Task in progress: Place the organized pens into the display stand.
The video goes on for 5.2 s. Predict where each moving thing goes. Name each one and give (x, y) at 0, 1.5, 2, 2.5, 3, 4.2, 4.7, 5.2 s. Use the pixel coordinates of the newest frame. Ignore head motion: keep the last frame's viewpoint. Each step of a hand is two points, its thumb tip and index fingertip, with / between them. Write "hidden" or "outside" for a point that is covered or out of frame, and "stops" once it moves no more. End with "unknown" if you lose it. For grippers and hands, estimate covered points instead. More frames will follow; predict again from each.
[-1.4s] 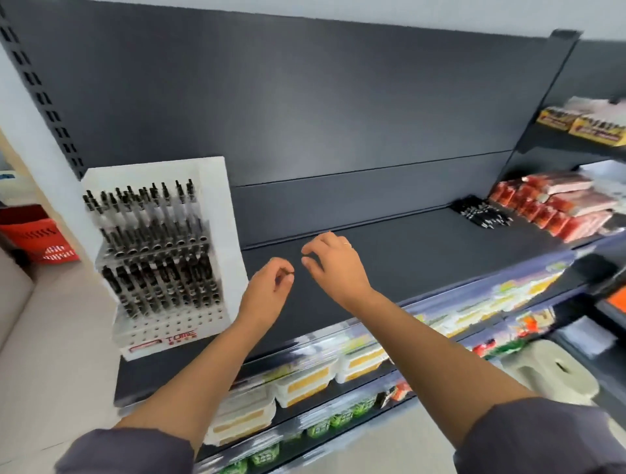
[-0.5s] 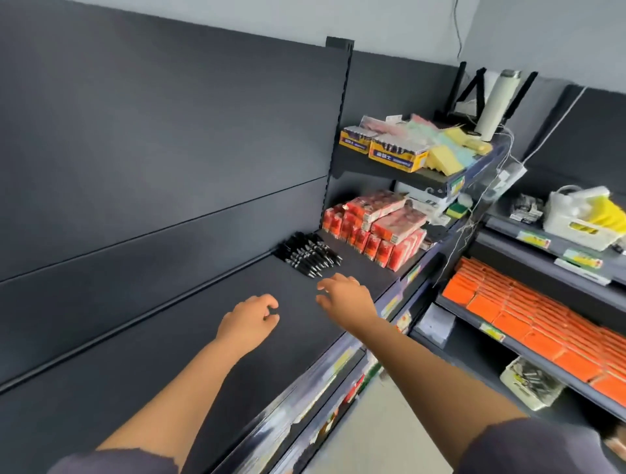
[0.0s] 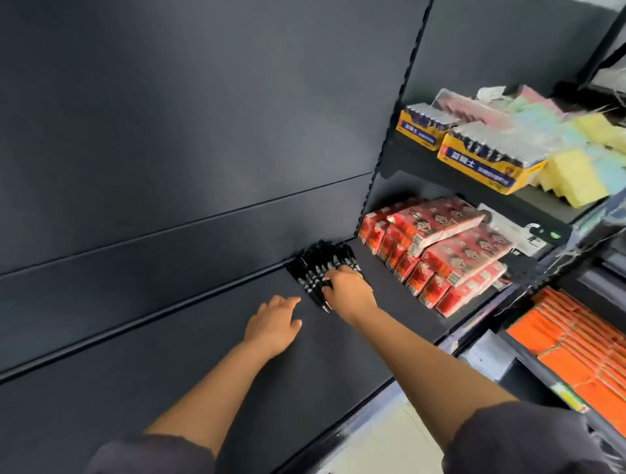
bunch of black pens: hidden hidden (256, 271) outside hidden hidden hidden hidden
left hand: (298, 316)/(298, 292) (309, 294)/(289, 268) (271, 282)/(270, 290) outside unknown
right hand: (328, 286)/(329, 278) (331, 271)/(331, 270) (283, 278)/(288, 276) outside unknown

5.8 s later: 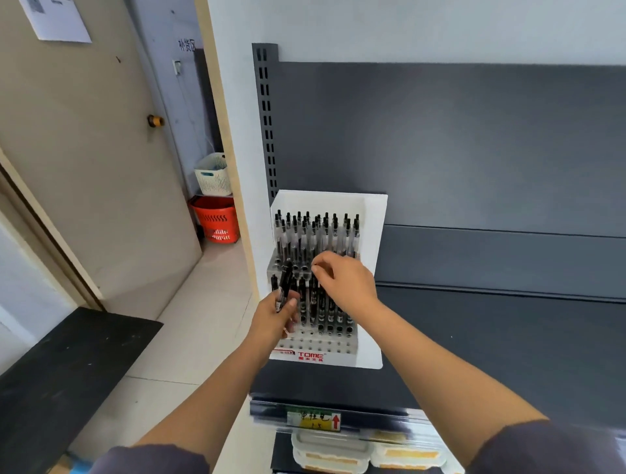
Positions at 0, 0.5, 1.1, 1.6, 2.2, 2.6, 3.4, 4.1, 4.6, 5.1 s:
bunch of black pens: (285, 287) (274, 294) (289, 299) (277, 286) (264, 284) (269, 291) hidden hidden hidden hidden
left hand: (292, 297)/(299, 297) (283, 299)/(290, 296) (294, 296)/(300, 293) (288, 297)/(293, 292) (271, 291)/(272, 298) (271, 295)/(275, 299) (287, 298)/(282, 291) (278, 289)/(284, 282) (268, 301)/(270, 296) (347, 295)/(351, 289)
right hand: (315, 263)/(311, 261) (309, 283)/(311, 282) (307, 268)/(302, 269) (302, 262)/(303, 267) (296, 263)/(299, 262) (297, 280)/(303, 279) (295, 264)/(297, 272) (299, 255)/(298, 258) (289, 281)/(291, 279) (367, 282)/(367, 274)

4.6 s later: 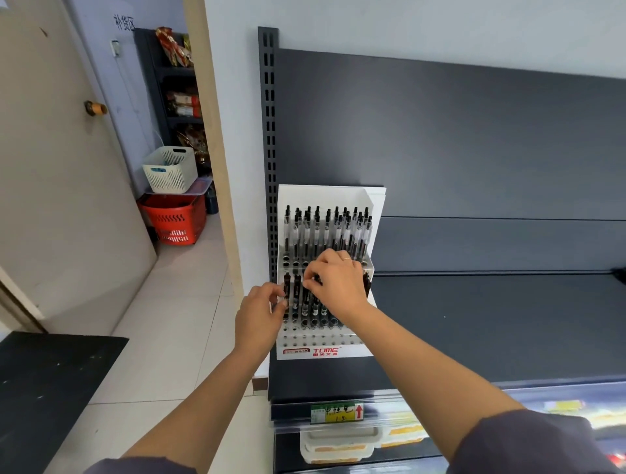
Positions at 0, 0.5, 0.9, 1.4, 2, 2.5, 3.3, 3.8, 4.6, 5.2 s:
bunch of black pens: hidden hidden hidden hidden hidden hidden outside outside outside (580, 380)
left hand: (283, 300)/(285, 295) (370, 286)/(373, 280) (595, 317)/(593, 306) outside outside outside/(616, 272) outside/(617, 284) (625, 297)/(621, 278) outside (576, 368)/(589, 356)
right hand: (304, 277)/(305, 276) (385, 272)/(382, 264) (606, 317)/(592, 307) outside outside outside outside outside outside (566, 354)/(572, 347)

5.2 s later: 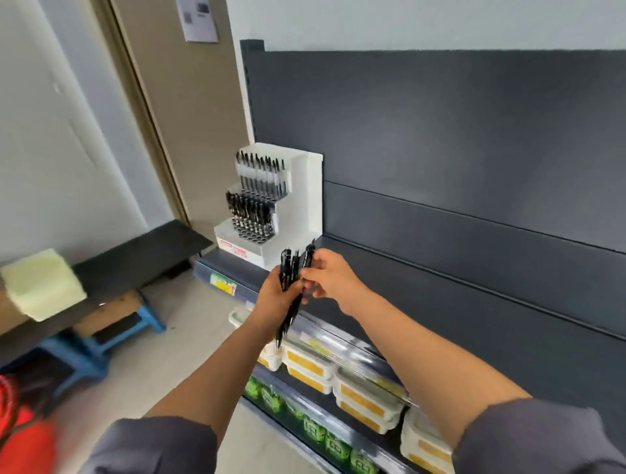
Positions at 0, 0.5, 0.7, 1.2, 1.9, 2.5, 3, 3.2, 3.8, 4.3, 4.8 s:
bunch of black pens: (292, 285) (197, 250) (184, 218) (202, 199) (204, 196) (198, 197) (199, 200) (199, 202) (221, 204) (236, 207) (235, 211)
black pen: hidden (211, 236) (214, 214) hidden hidden hidden hidden hidden hidden hidden hidden
black pen: hidden hidden hidden hidden hidden hidden hidden hidden (224, 195) (254, 205) (255, 219)
left hand: (301, 281)/(303, 270) (206, 249)/(206, 242) (194, 219)/(193, 216) (210, 198)/(209, 195) (209, 196)/(211, 190) (201, 194)/(209, 194) (202, 200)/(205, 197) (203, 203)/(205, 200) (228, 203)/(229, 199) (244, 204)/(245, 207) (239, 211)/(240, 209)
right hand: (302, 270)/(305, 266) (220, 219)/(216, 220) (222, 190)/(221, 192) (221, 188)/(223, 189) (209, 179)/(215, 184) (217, 177)/(220, 182) (219, 188)/(225, 190) (221, 191)/(227, 191) (227, 182)/(227, 187) (259, 188)/(259, 194) (255, 206)/(259, 208)

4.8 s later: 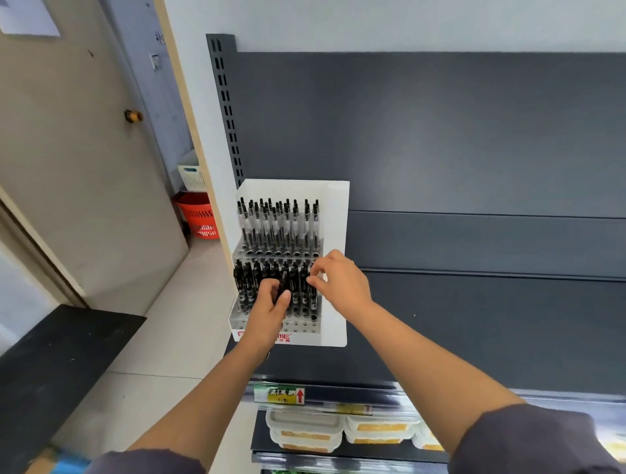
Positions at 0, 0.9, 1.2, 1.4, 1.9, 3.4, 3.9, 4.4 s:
left hand: (289, 289)/(285, 284) (289, 272)/(294, 264) (288, 275)/(293, 263) (286, 275)/(293, 263) (293, 269)/(300, 263) outside outside outside
right hand: (308, 273)/(311, 274) (304, 251)/(306, 255) (301, 268)/(305, 269) (301, 272)/(305, 270) (304, 274)/(312, 272) outside outside outside

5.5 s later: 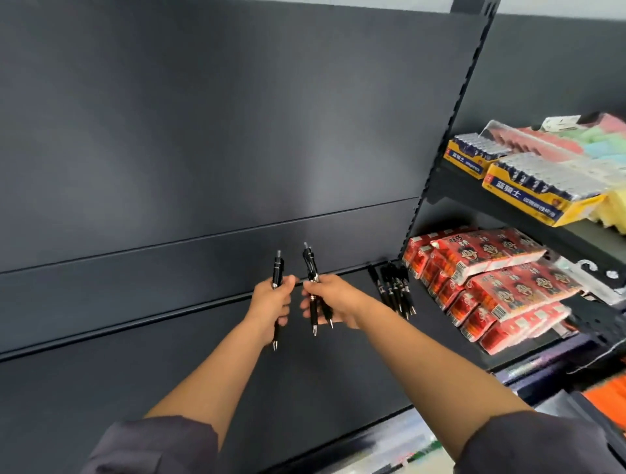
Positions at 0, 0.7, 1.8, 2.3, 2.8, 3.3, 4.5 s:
bunch of black pens: (277, 288) outside hidden outside outside outside outside
left hand: (294, 277)/(297, 281) outside unknown
right hand: (303, 281)/(302, 293) outside outside outside outside outside outside

